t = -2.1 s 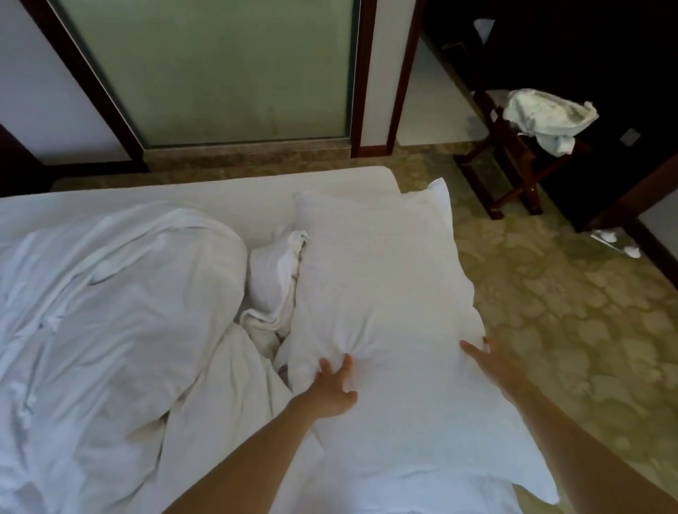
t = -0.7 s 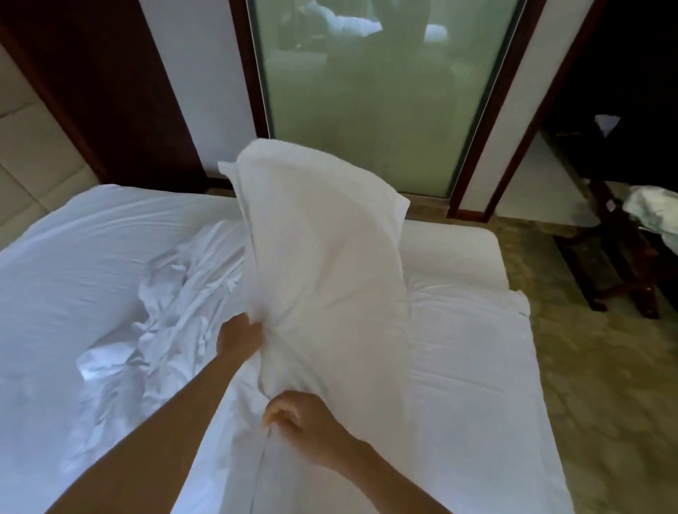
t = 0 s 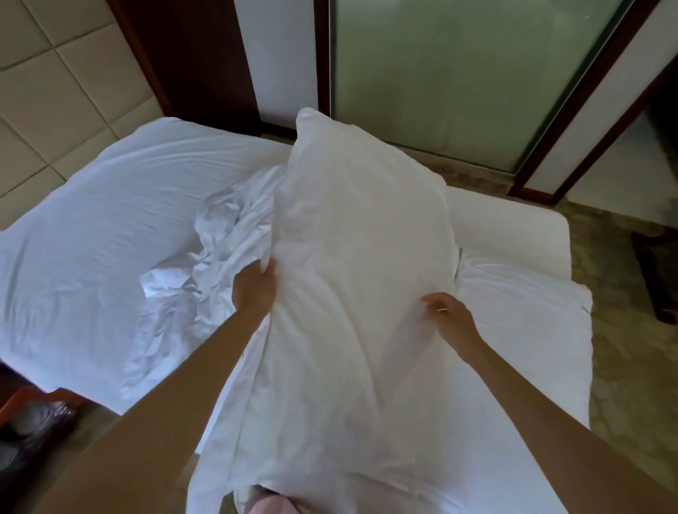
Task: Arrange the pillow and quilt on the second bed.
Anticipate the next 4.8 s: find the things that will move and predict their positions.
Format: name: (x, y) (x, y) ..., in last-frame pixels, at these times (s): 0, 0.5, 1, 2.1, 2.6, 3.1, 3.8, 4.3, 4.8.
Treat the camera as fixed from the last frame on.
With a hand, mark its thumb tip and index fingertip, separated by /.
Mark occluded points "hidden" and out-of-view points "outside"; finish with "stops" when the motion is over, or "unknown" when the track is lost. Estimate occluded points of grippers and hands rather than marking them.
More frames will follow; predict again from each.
white pillow: (350, 307) (303, 300) (188, 273) (60, 181) (143, 173) stops
left hand: (267, 256)/(258, 264) (181, 208)/(188, 219) (35, 195)/(44, 208) outside outside/(9, 193) (75, 192)/(90, 197) (278, 277)/(285, 285) (384, 324)/(387, 330) (454, 386)/(454, 382)
right hand: (431, 311)/(421, 300) (382, 263)/(407, 252) (227, 259)/(236, 259) (63, 126)/(74, 132) (66, 199)/(67, 202) (165, 217)/(168, 218) (363, 355)/(363, 347) (484, 411)/(477, 401) (574, 432)/(579, 429)

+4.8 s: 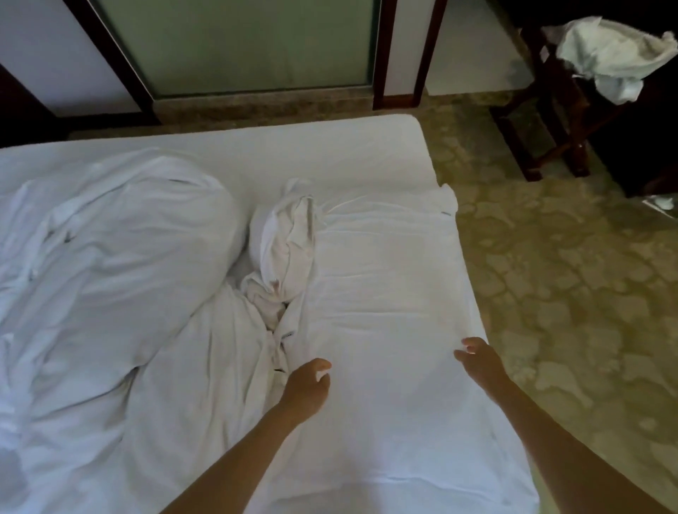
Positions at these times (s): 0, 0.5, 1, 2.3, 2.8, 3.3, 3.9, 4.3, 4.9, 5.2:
white pillow: (392, 339) (387, 334) (335, 298) (180, 352) (46, 369) outside outside stops
white quilt: (127, 318) (127, 318) (127, 318) (127, 318) (127, 318) (127, 318) (127, 318) (127, 318) (129, 337) (113, 336)
left hand: (323, 373)/(327, 364) (317, 351)/(323, 351) (264, 254)/(279, 255) outside outside outside outside outside outside/(4, 405) outside
right hand: (456, 355)/(462, 346) (433, 314)/(432, 318) (281, 273)/(281, 266) (88, 386)/(176, 377) outside outside outside outside (107, 359)/(162, 331) (94, 364)/(114, 364)

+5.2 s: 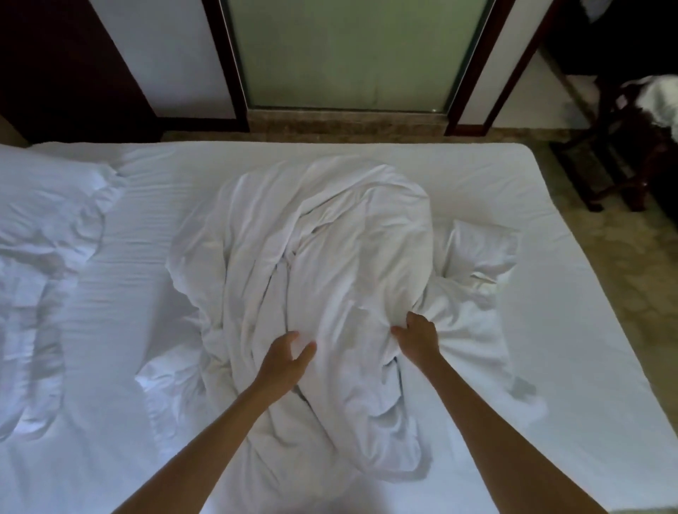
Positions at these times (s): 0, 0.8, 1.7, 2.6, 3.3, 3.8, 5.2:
white quilt: (328, 313) (306, 338) (342, 345) (199, 309) (160, 355) (183, 357) (262, 349)
left hand: (315, 340)/(297, 328) (202, 363)/(201, 335) (352, 296)/(343, 250) (84, 302)/(88, 287) (7, 370)/(28, 357) (212, 317)/(222, 299) (254, 310)/(255, 299)
right hand: (395, 326)/(402, 328) (375, 349)/(400, 329) (391, 349)/(414, 333) (146, 209)/(185, 185) (170, 309)/(186, 273) (200, 400)/(225, 382) (329, 283)/(325, 279)

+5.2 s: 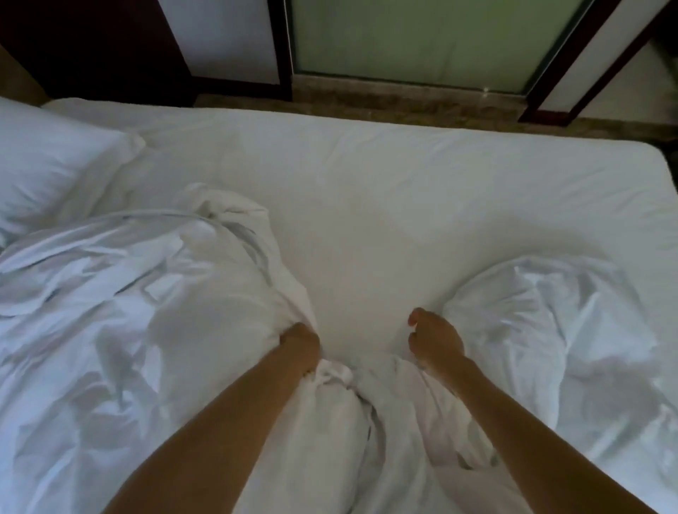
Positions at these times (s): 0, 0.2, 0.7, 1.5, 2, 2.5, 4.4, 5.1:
white quilt: (318, 403) (334, 404) (347, 403) (374, 401) (366, 184) (334, 258) (289, 483) (226, 479)
left hand: (311, 351)/(310, 332) (312, 352)/(334, 317) unknown
right hand: (419, 330)/(410, 321) (395, 373)/(398, 351) unknown

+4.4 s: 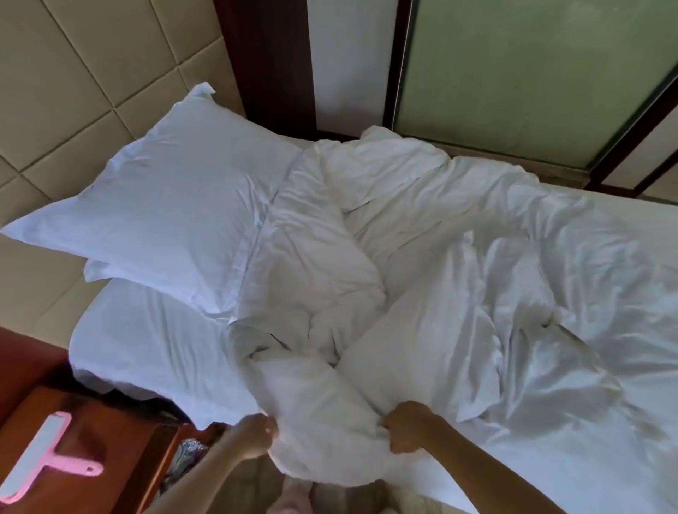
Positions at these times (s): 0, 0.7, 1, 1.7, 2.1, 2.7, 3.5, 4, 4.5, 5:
white quilt: (424, 297) (386, 298) (355, 290) (294, 281) (314, 269) (286, 262) (97, 250) (106, 258) (349, 292) (349, 292)
left hand: (268, 425)/(275, 424) (253, 357)/(261, 350) (217, 341)/(211, 349) (120, 311)/(109, 302) (216, 353)/(213, 313) (197, 267)/(209, 275) outside outside (52, 345)/(56, 337) (247, 399)/(255, 400)
right hand: (395, 441)/(395, 429) (353, 368)/(354, 364) (301, 305)/(298, 329) (164, 405)/(179, 384) (265, 334)/(291, 335) (272, 287)/(271, 331) outside/(4, 180) outside (194, 311)/(187, 313) (344, 378)/(345, 370)

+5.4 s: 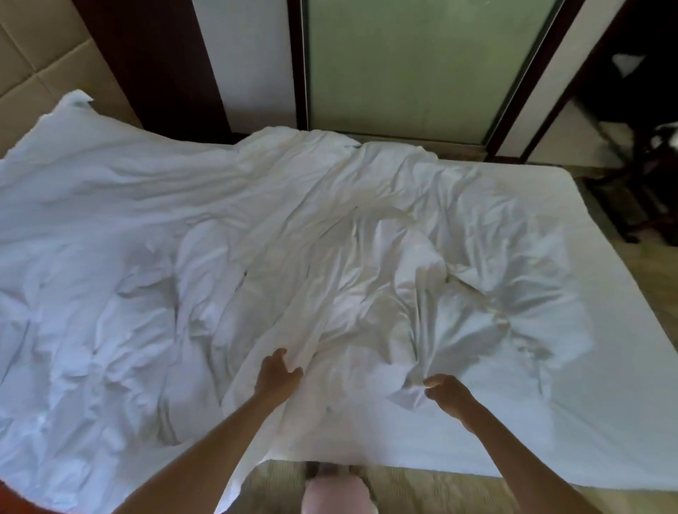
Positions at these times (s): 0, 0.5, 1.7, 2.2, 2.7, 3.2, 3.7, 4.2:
white quilt: (297, 291) (350, 254) hidden hidden (631, 349) (620, 304) outside outside
left hand: (299, 366)/(281, 347) (348, 305)/(322, 291) unknown
right hand: (430, 392)/(426, 383) (450, 316)/(476, 278) unknown

